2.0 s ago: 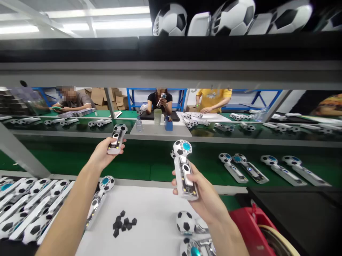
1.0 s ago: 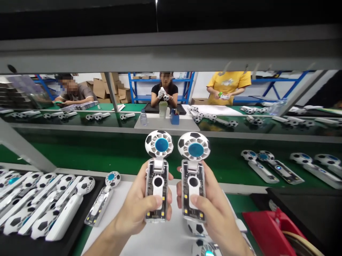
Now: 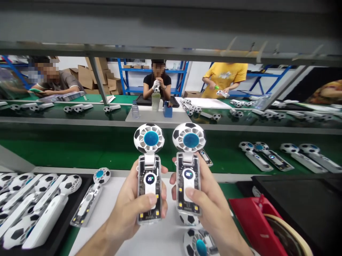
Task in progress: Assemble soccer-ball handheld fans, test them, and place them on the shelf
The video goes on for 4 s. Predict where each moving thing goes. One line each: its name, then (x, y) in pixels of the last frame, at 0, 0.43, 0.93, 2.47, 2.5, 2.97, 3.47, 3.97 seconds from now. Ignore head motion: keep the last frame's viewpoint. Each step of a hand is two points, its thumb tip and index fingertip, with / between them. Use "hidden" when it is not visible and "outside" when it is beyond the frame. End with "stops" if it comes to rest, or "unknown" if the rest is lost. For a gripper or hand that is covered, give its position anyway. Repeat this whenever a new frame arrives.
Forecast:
soccer-ball handheld fan: (149, 175) (151, 176) (143, 202) (116, 149) (123, 147) (130, 149) (136, 149) (144, 157)
soccer-ball handheld fan: (188, 171) hidden hidden (226, 185) (210, 179) (183, 151) (189, 155) (250, 200)
left hand: (158, 192)/(160, 170) (159, 194)/(160, 171) (160, 231)/(162, 180) (132, 142)/(125, 143) (138, 140)/(132, 142) (135, 142)/(131, 140) (148, 160)/(149, 154) outside
right hand: (187, 181)/(188, 151) (187, 183)/(188, 152) (200, 217)/(196, 153) (190, 152)/(185, 153) (190, 152)/(185, 153) (179, 146)/(178, 146) (182, 153)/(183, 149) (230, 206)/(224, 192)

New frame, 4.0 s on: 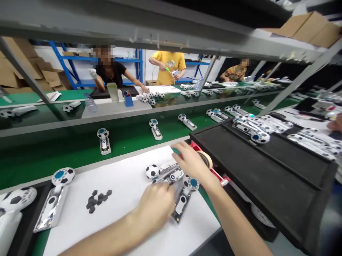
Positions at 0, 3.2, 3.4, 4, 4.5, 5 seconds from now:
soccer-ball handheld fan: (184, 198) (120, 219) (132, 212) (130, 194) (128, 198) (123, 189)
right hand: (173, 153)/(170, 147) (124, 182)/(116, 173) (126, 177)/(115, 175) (128, 168)/(118, 166) (127, 178)/(119, 172) (129, 187)/(113, 175)

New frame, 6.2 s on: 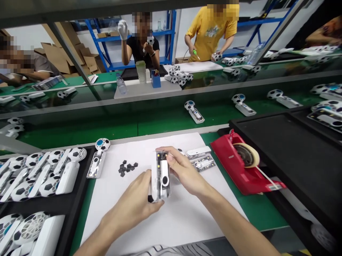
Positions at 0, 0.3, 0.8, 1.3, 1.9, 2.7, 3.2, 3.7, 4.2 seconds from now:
soccer-ball handheld fan: (160, 178) (163, 195) (150, 213) (147, 223) (149, 241) (148, 236) (151, 230) (149, 227) (152, 207)
left hand: (162, 201)/(163, 177) (164, 197)/(172, 188) (159, 207)/(159, 199) (156, 227)/(157, 210) outside/(156, 228) outside/(160, 227) (166, 246)/(164, 224) (162, 241)/(158, 213) (138, 208)/(140, 198)
right hand: (166, 152)/(157, 150) (162, 163)/(153, 165) (164, 247)/(173, 232) (153, 255)/(156, 236) outside outside (162, 255)/outside (162, 248)/(169, 240) (162, 223)/(152, 199)

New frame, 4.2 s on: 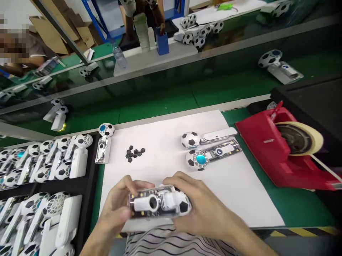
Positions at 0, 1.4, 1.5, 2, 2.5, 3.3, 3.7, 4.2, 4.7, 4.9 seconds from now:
soccer-ball handheld fan: (159, 204) (133, 170) (132, 168) (137, 161) (142, 154) (142, 166) (143, 167) (144, 163) (154, 160) (154, 161)
left hand: (140, 210)/(144, 192) (148, 173)/(140, 165) (147, 170)/(141, 162) (144, 150)/(143, 152) (143, 153)/(150, 143) (145, 150)/(140, 137) (147, 149)/(144, 137) (145, 144)/(151, 139) (153, 130)/(158, 122) (154, 126)/(158, 118)
right hand: (171, 218)/(159, 193) (146, 205)/(134, 178) (147, 202)/(133, 177) (143, 184)/(136, 154) (150, 175)/(146, 151) (149, 178)/(143, 157) (150, 183)/(146, 151) (152, 179)/(149, 149) (151, 193)/(159, 146) (150, 201)/(164, 143)

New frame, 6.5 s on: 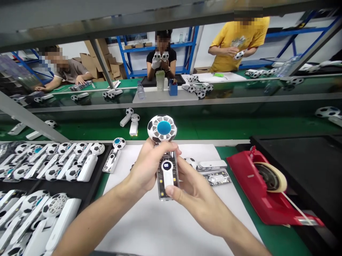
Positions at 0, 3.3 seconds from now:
soccer-ball handheld fan: (166, 159) (185, 157)
left hand: (179, 143)/(175, 149) (214, 107)/(186, 124)
right hand: (165, 182)/(164, 148) (185, 174)/(183, 149)

